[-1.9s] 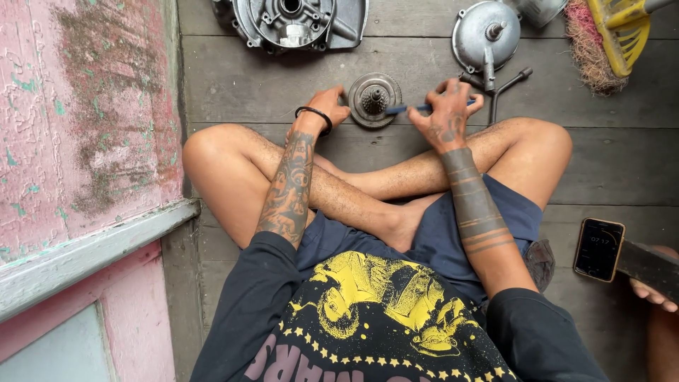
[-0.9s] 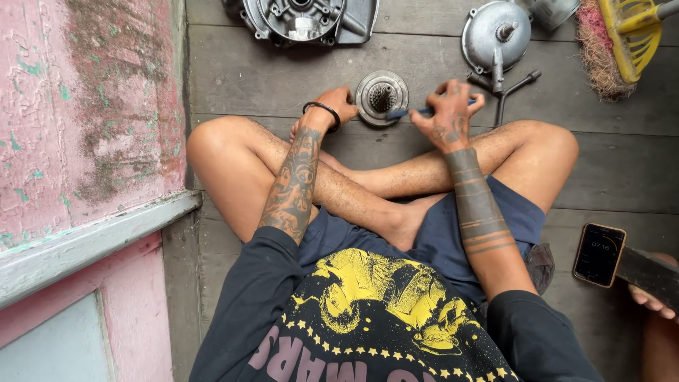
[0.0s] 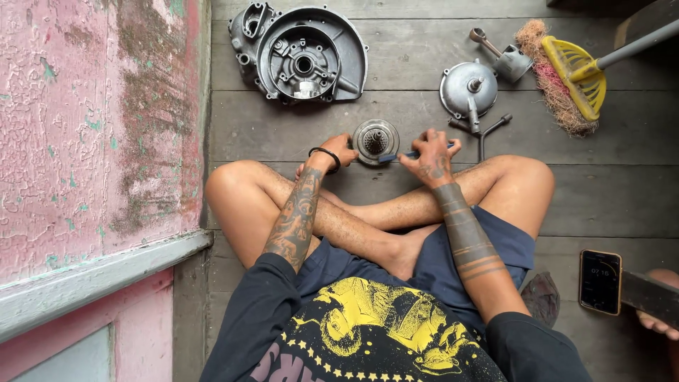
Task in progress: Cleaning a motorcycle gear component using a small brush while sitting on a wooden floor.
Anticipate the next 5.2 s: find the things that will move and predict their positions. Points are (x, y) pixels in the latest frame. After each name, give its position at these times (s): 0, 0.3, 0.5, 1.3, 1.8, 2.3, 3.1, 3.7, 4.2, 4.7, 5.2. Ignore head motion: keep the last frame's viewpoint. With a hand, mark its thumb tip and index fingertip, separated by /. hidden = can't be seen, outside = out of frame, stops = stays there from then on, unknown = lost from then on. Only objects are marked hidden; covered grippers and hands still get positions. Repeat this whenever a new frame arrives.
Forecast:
small blue brush: (400, 157) (402, 153) (405, 151) (404, 157) (403, 137) (398, 136) (398, 143) (410, 148) (405, 141) stops
left hand: (359, 155)/(351, 146) (358, 153)/(352, 135) (355, 156)/(348, 146) (354, 149)/(345, 130) (360, 157)/(352, 144) (361, 153)/(358, 127) (367, 172)/(359, 174) (372, 173)/(373, 171) (354, 152)/(349, 133) (357, 150)/(349, 128) (352, 144)/(346, 127)
right hand: (400, 155)/(417, 152) (401, 153)/(418, 152) (407, 146)/(424, 149) (407, 153)/(421, 152) (411, 146)/(410, 138) (407, 153)/(397, 138) (406, 159)/(398, 142) (418, 160)/(407, 146) (413, 153)/(404, 140) (411, 149)/(402, 138) (415, 148)/(402, 138)

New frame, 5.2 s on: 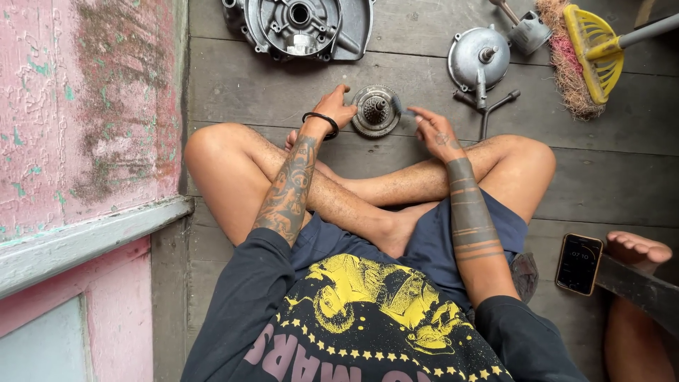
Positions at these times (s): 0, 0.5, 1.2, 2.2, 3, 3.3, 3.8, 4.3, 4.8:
small blue brush: (406, 111) (406, 113) (421, 102) (424, 104) (427, 103) (424, 103) (426, 103) (423, 106) (419, 107)
right hand: (421, 118)/(408, 107) (422, 117)/(410, 105) (427, 114)/(418, 105) (429, 114)/(423, 107) (432, 112)/(425, 105) (431, 114)/(424, 106) (431, 113)/(427, 103) (429, 115)/(426, 107) (429, 116)/(426, 109)

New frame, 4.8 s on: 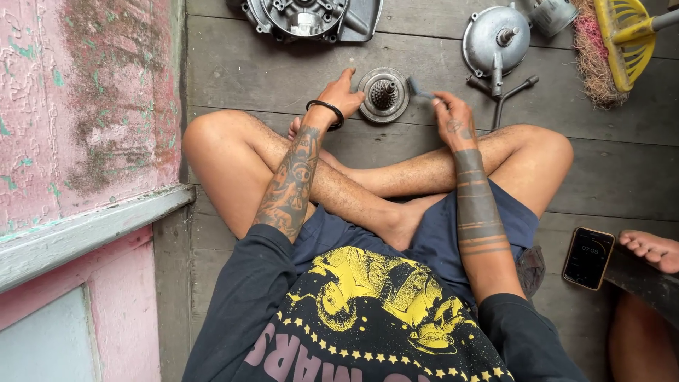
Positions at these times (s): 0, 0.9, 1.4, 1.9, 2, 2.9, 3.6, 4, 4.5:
small blue brush: (424, 93) (433, 87) (437, 87) (426, 93) (427, 90) (424, 93) (425, 93) (429, 88) (435, 90)

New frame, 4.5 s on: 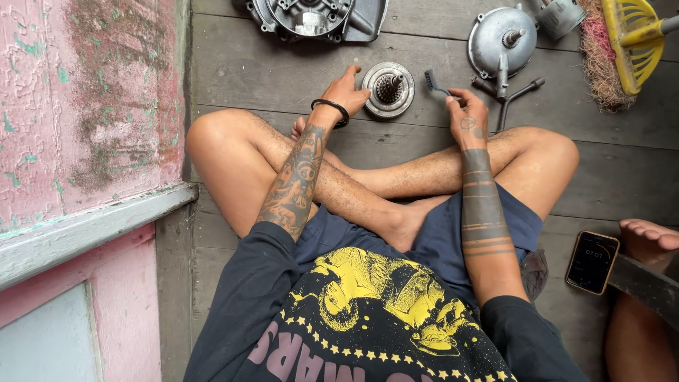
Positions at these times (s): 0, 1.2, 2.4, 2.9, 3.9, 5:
small blue brush: (441, 89) (424, 102) (437, 91) (432, 98) (445, 85) (443, 92)
left hand: (366, 92)/(359, 69) (364, 90)/(356, 64) (362, 81)/(354, 56) (364, 84)/(357, 58) (375, 88)/(376, 54) (370, 113)/(358, 101)

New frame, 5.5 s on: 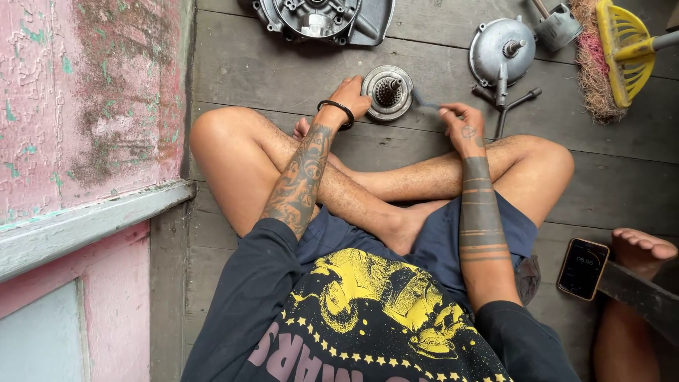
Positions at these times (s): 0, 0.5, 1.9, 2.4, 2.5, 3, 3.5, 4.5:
left hand: (368, 101)/(360, 86) (358, 91)/(355, 64) (364, 91)/(363, 58) (355, 88)/(354, 67) (357, 88)/(355, 64) (361, 89)/(356, 61) stops

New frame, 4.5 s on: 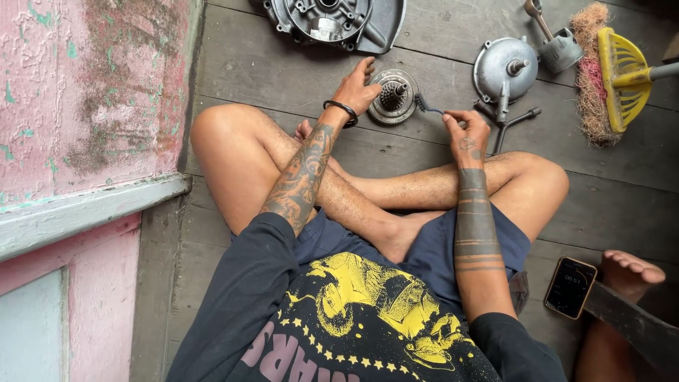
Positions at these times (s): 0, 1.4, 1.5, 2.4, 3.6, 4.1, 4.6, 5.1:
small blue brush: (435, 110) (432, 111) (424, 115) (425, 126) (427, 124) (432, 118) stops
left hand: (376, 90)/(372, 60) (380, 97)/(374, 63) (380, 101)/(376, 65) (387, 131)/(400, 67) (360, 114)/(365, 64) (362, 100)/(370, 87) (364, 102)/(381, 71) (358, 101)/(371, 72)
right hand: (440, 118)/(442, 113) (438, 121)/(438, 115) (438, 121)/(438, 115) (437, 131)/(436, 126) (440, 130)/(441, 122) (444, 126)/(444, 119) (440, 126)/(440, 119) (438, 123)/(438, 119)

